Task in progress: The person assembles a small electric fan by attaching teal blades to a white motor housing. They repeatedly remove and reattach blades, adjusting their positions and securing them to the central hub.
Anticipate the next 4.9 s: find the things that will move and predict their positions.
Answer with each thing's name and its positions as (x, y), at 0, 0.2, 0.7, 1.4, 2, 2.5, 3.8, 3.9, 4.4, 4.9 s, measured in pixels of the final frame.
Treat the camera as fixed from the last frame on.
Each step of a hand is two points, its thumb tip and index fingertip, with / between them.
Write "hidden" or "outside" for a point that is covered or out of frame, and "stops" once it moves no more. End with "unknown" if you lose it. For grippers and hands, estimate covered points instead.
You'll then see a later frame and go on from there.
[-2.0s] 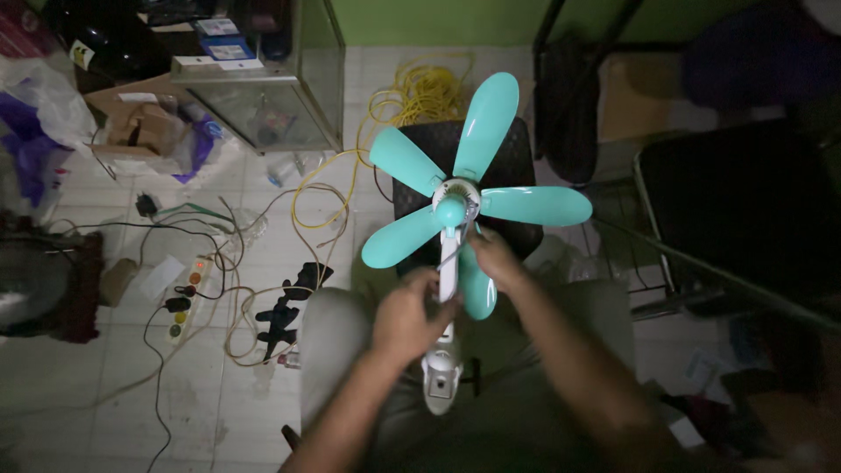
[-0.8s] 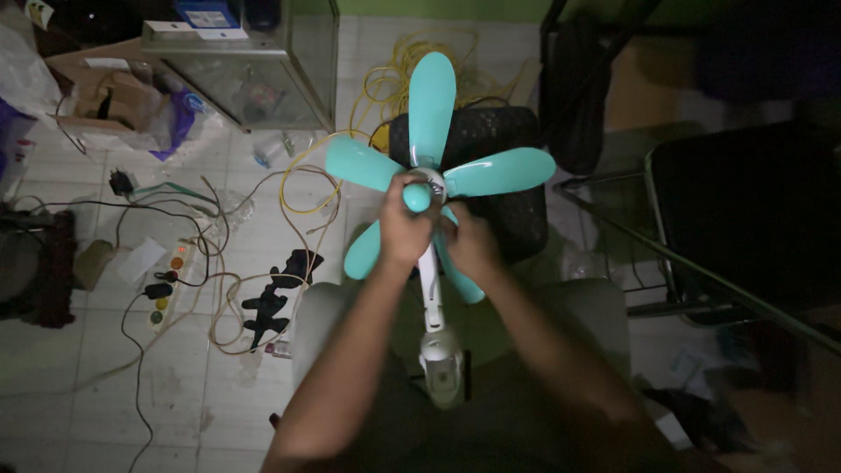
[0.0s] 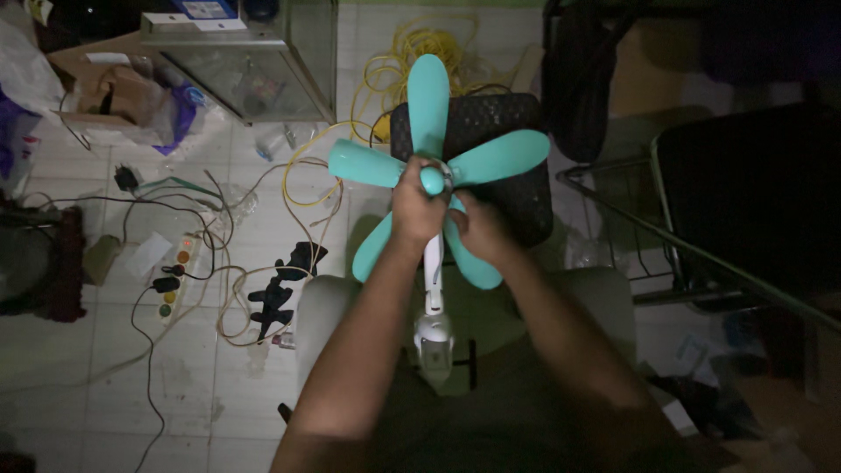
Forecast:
small white fan with teal blades: (432, 188) (435, 190) (443, 191) (421, 177) (422, 176) (418, 175) (425, 178) stops
teal fan blade: (472, 252) (467, 258) (480, 253) (488, 278) (521, 221) (512, 199) (509, 218) stops
teal fan blade: (501, 156) (505, 165) (514, 161) (498, 145) (500, 144) (499, 146) (513, 160) (513, 162) (511, 172) (510, 179)
right hand: (451, 214)/(452, 196) (451, 216)/(452, 198) (463, 217)/(464, 196) (469, 249)/(461, 227) (532, 187)/(549, 161) (522, 170)/(538, 143) (465, 187)/(446, 153) (466, 191)/(448, 154) (470, 197)/(454, 158) (467, 198)/(452, 161)

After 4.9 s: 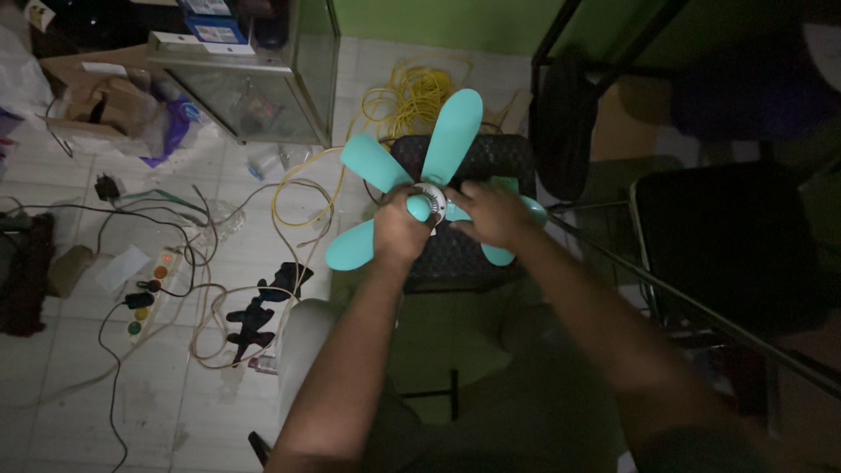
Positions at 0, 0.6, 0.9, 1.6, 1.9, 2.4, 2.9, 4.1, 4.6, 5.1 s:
teal fan blade: (499, 210) (499, 211) (500, 215) (479, 222) (478, 222) (480, 226) (486, 234) (496, 245) (496, 213) (469, 220)
left hand: (439, 216)/(419, 187) (429, 209)/(437, 186) (432, 204)/(430, 199) (432, 210)/(427, 209) (431, 211)/(430, 208) (431, 210)/(428, 208) (433, 209)/(430, 208) (430, 211)/(428, 210) (428, 206)/(425, 206) (427, 213)/(422, 214)
right hand: (459, 227)/(445, 190) (448, 209)/(451, 198) (450, 205)/(453, 198) (455, 214)/(445, 198) (455, 214)/(450, 203) (456, 217)/(451, 205) (458, 217)/(455, 206) (469, 223)/(460, 199) (504, 177)/(507, 161) (475, 191)/(482, 171)

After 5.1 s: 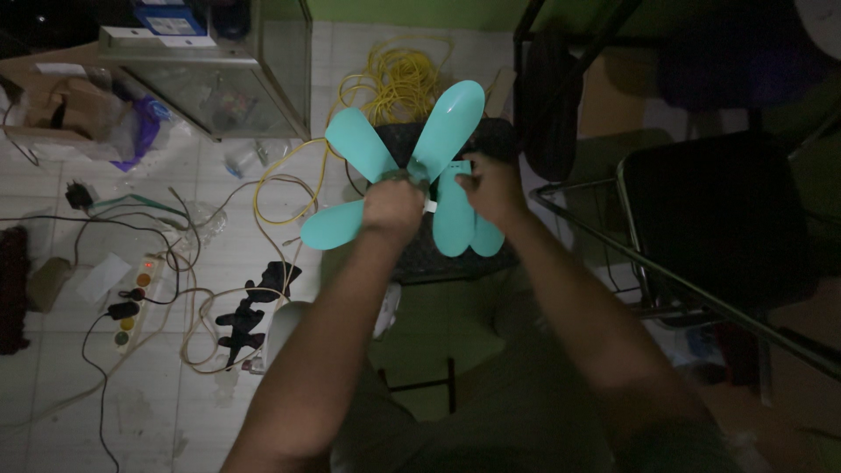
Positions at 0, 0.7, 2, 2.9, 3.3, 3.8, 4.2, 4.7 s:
teal fan blade: (488, 229) (488, 229) (506, 198) (498, 204) (498, 204) (498, 204) hidden hidden
teal fan blade: (453, 210) (452, 209) (457, 213) (445, 214) (467, 217) (514, 195) (503, 199) (487, 202)
right hand: (457, 180)/(464, 158) (442, 246)/(444, 202) (502, 228)/(501, 191) (431, 270)/(429, 238) (494, 245)/(494, 234) (519, 217)/(527, 219) (508, 222)/(529, 197) (493, 223)/(511, 205)

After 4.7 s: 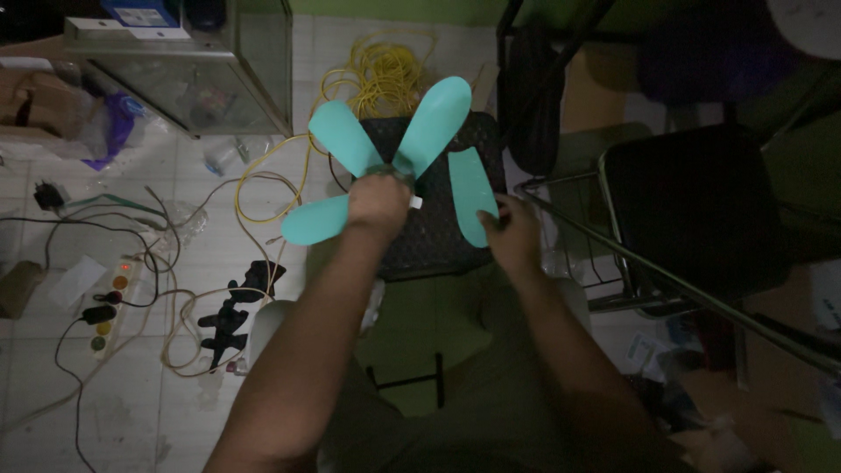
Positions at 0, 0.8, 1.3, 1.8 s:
right hand: (480, 217)/(497, 200) (427, 182)/(401, 167) (433, 192)/(401, 169) (436, 190)/(407, 173)

